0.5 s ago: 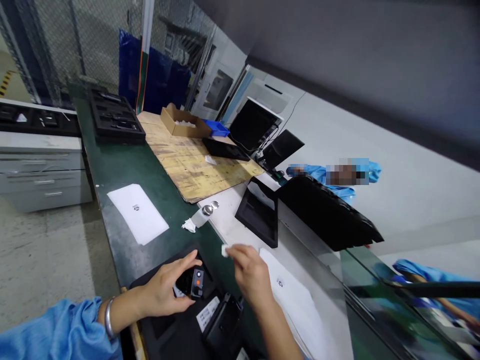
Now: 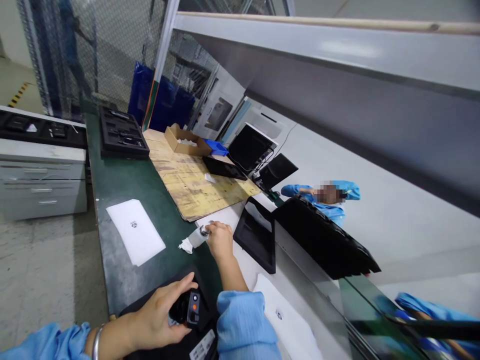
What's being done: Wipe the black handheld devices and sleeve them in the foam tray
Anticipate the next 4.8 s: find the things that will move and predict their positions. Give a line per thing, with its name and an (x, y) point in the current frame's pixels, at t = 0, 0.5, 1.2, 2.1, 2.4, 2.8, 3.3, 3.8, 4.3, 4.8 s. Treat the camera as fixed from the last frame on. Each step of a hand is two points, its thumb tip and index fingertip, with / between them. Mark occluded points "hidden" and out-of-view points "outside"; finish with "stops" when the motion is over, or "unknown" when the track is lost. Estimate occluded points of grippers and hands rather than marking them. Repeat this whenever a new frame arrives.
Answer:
black handheld radio: (187, 308) (193, 306) (202, 303) stops
white cleaning wipe: (208, 229) (270, 303) outside outside outside outside outside outside outside outside
left hand: (183, 322)/(191, 274) (208, 301)/(221, 266) outside/(250, 346) outside outside outside/(242, 354) outside outside outside outside
right hand: (211, 231)/(203, 230) (278, 312)/(267, 304) outside outside outside unknown

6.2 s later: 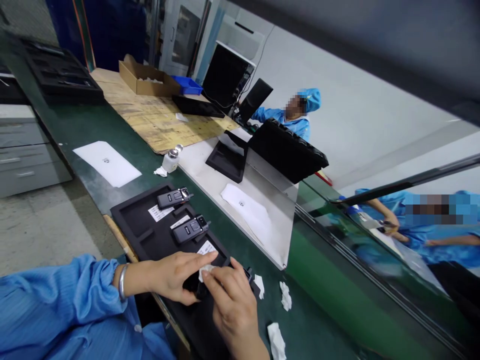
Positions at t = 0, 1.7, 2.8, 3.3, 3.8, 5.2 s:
black handheld radio: (196, 283) (212, 260) stops
black handheld radio: (250, 279) (249, 318) (231, 329) (228, 335) (226, 339) (226, 331)
white cleaning wipe: (205, 272) outside (269, 346) (258, 327) (242, 334) (254, 319)
left hand: (198, 301)/(213, 256) (238, 338)/(267, 286) (221, 340)/(248, 297) (220, 343)/(248, 305) (221, 347)/(254, 311) (220, 343)/(248, 300)
right hand: (221, 290)/(205, 282) outside outside/(269, 348) (276, 347)/(259, 330) (258, 349)/(241, 332) (269, 332)/(253, 318)

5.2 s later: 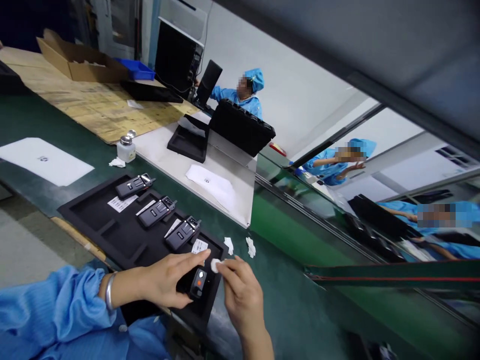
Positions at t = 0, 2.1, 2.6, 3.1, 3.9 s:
black handheld radio: (193, 282) (205, 256) stops
white cleaning wipe: (215, 265) hidden (167, 271) (149, 273) (156, 252)
left hand: (191, 293)/(206, 250) (181, 272)/(183, 275) (169, 262)/(167, 269) (149, 250)/(150, 261) (149, 258)/(149, 259)

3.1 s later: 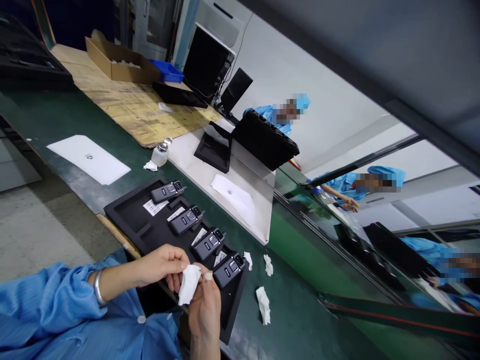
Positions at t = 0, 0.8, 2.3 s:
white cleaning wipe: (189, 283) (192, 261) (191, 275)
left hand: (193, 262)/(187, 271) (186, 267)/(185, 267) (184, 270)/(193, 256)
right hand: (205, 273)/(195, 268) (195, 269)/(189, 261) (203, 276)/(200, 268)

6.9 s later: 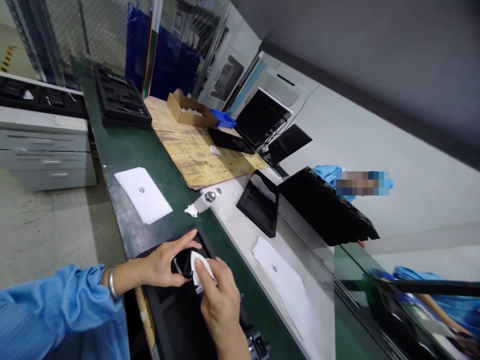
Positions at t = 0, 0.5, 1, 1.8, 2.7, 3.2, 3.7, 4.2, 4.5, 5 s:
black handheld radio: (184, 263) (186, 261) (190, 251) (204, 253) stops
black handheld radio: (218, 303) (218, 303) (218, 303) hidden (203, 334) (213, 307) (218, 299) stops
black handheld radio: (255, 346) (255, 346) (255, 346) (255, 346) (255, 346) (255, 346) (246, 358) outside outside outside
white cleaning wipe: (199, 267) (212, 251) (243, 278) outside (236, 339) outside outside outside outside outside
left hand: (187, 275)/(194, 231) (187, 271)/(191, 226) (192, 262)/(198, 222) (235, 309)/(252, 273) (200, 353)/(224, 298) (217, 328)/(237, 280) outside/(277, 311) outside outside outside
right hand: (213, 281)/(196, 265) (220, 262)/(204, 246) (251, 292)/(237, 269) outside (242, 345)/(225, 326) outside outside outside outside outside

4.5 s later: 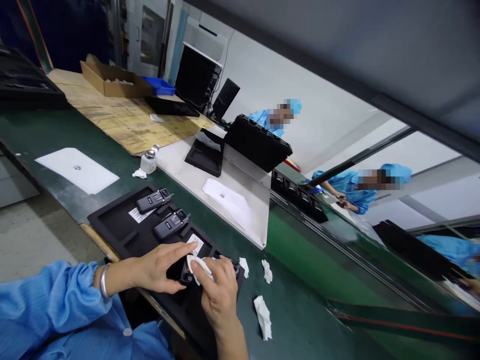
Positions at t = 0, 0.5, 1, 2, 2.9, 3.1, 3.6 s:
black handheld radio: (182, 270) (182, 267) (188, 259) (196, 246) stops
black handheld radio: (234, 270) (234, 270) (234, 270) (216, 297) (232, 269) (222, 263) (222, 263)
white cleaning wipe: (199, 266) (211, 257) (241, 324) (236, 295) hidden hidden (163, 250)
left hand: (183, 283)/(194, 246) (182, 277)/(192, 240) (220, 250)/(227, 224) (210, 313)/(232, 277) (235, 283)/(239, 251) (203, 265)/(208, 248) (157, 251)/(159, 249)
right hand: (209, 270)/(194, 261) (221, 269)/(206, 256) (239, 332)/(240, 316) (244, 304)/(228, 292) unknown

